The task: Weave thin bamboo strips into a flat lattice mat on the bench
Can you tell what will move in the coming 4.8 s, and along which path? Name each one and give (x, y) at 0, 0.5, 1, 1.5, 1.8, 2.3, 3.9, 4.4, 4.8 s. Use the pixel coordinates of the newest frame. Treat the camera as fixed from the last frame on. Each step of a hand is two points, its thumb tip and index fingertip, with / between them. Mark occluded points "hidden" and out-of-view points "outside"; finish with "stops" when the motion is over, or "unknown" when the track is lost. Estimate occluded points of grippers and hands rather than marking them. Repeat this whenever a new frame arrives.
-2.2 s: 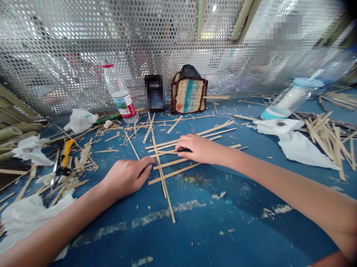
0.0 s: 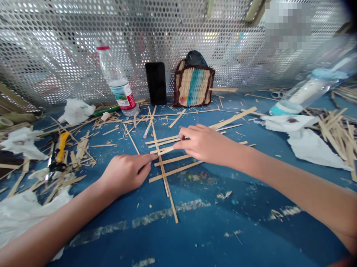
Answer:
bunch of bamboo strips: (181, 156) (181, 156) (181, 156) (181, 156) (203, 144) (190, 150) (206, 157) (202, 153) (202, 156)
thin bamboo strip: (161, 162) (161, 162) (161, 162) (161, 162) (175, 163) (152, 164) (144, 168) stops
thin bamboo strip: (166, 179) (166, 179) (166, 179) (166, 179) (182, 173) (162, 182) (243, 115) stops
left hand: (149, 163)/(157, 157) (149, 164)/(156, 157) (149, 164)/(156, 158) (150, 158)/(157, 154) (180, 152)/(170, 131) (154, 156)/(153, 139) (175, 122)/(173, 116) (167, 163)/(169, 155) (166, 165)/(168, 159)
right hand: (185, 145)/(178, 148) (172, 141)/(176, 148) (169, 147)/(172, 153) (199, 141)/(188, 143) (199, 145)/(190, 129) (196, 153)/(188, 141) (197, 164)/(188, 157) (197, 152)/(194, 151) (194, 155)/(194, 155)

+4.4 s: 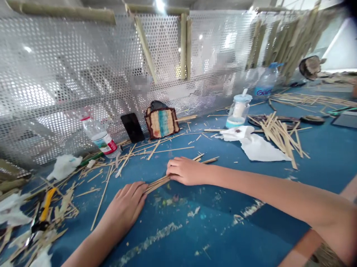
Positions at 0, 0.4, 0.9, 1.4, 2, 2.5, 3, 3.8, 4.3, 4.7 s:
bunch of bamboo strips: (165, 180) (163, 182) (171, 94) (168, 111) (171, 121) (165, 121) (173, 115) (172, 112) (160, 125) (154, 138)
wide bamboo strip: hidden hidden hidden hidden hidden hidden hidden (184, 111) (179, 122) (194, 123)
left hand: (145, 196)/(149, 187) (142, 198)/(147, 191) (135, 133)/(134, 126) (163, 115)/(155, 104) (183, 140)/(182, 139) (169, 120)/(175, 134) (171, 125)/(173, 138) (159, 131)/(159, 135) (144, 139)/(143, 145) (140, 146)/(138, 150)
right hand: (170, 179)/(169, 177) (168, 182)/(169, 182) (162, 99)/(168, 108) (152, 112)/(155, 116) (158, 85)/(157, 92) (177, 88)/(172, 87) (180, 90)/(177, 92) (193, 86)/(192, 89) (195, 95)/(193, 98) (199, 96)/(199, 99)

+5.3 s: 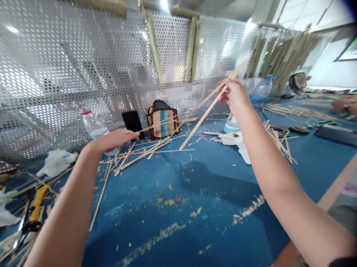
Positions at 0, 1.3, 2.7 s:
bunch of bamboo strips: (150, 147) (142, 155) (142, 155)
wide bamboo strip: (211, 108) (225, 97) hidden
green-backed bamboo strip: (215, 93) (215, 94) (235, 100)
left hand: (138, 135)/(137, 141) (133, 143)/(132, 146) (128, 181)/(130, 178)
right hand: (224, 77)/(219, 82) (232, 74)/(228, 75) (250, 63)/(251, 66)

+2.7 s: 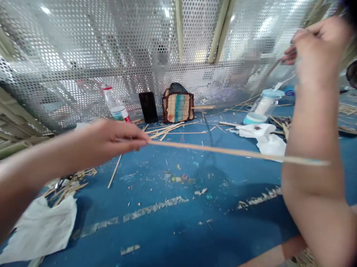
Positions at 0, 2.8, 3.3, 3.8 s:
narrow bamboo strip: (229, 151) (158, 152) (160, 153) (156, 155)
green-backed bamboo strip: (262, 85) (230, 139) stops
left hand: (142, 152)/(143, 152) (141, 154)/(144, 154) (145, 158)/(147, 157) (143, 158)/(148, 158)

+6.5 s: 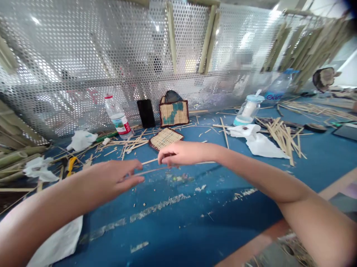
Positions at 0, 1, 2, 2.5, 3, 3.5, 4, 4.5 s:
wide bamboo strip: (170, 168) (177, 181) (177, 181) (174, 176) (169, 167) (171, 166) (172, 163) (170, 160)
striped woven bamboo fan: (166, 139) (173, 107) (179, 113) stops
left hand: (147, 175)/(142, 170) (141, 162)/(138, 165) (138, 162)/(137, 164) (141, 191)/(134, 199) (134, 177)/(130, 183) (136, 186)/(135, 175) (150, 200)/(145, 178) (149, 195)/(144, 176)
right hand: (164, 163)/(161, 168) (193, 107)/(189, 108) (167, 139)/(164, 141) (183, 170)/(181, 173) (186, 168)/(178, 166) (187, 166)/(181, 165) (188, 163)/(181, 162) (188, 162)/(179, 158)

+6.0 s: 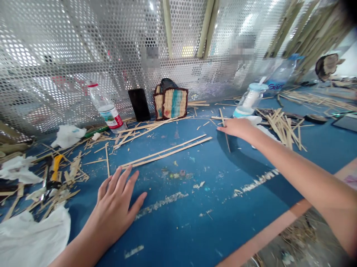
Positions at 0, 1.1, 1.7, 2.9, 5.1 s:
green-backed bamboo strip: (225, 131) (154, 138) (162, 140) (162, 145) (160, 146)
left hand: (143, 193)/(138, 173) (127, 146)/(122, 153) (127, 153)/(125, 153) (124, 157)/(120, 161) (124, 159)/(128, 157)
right hand: (218, 127)/(225, 129) (179, 128)/(176, 130) (199, 128)/(195, 128) (197, 130)/(197, 131) unknown

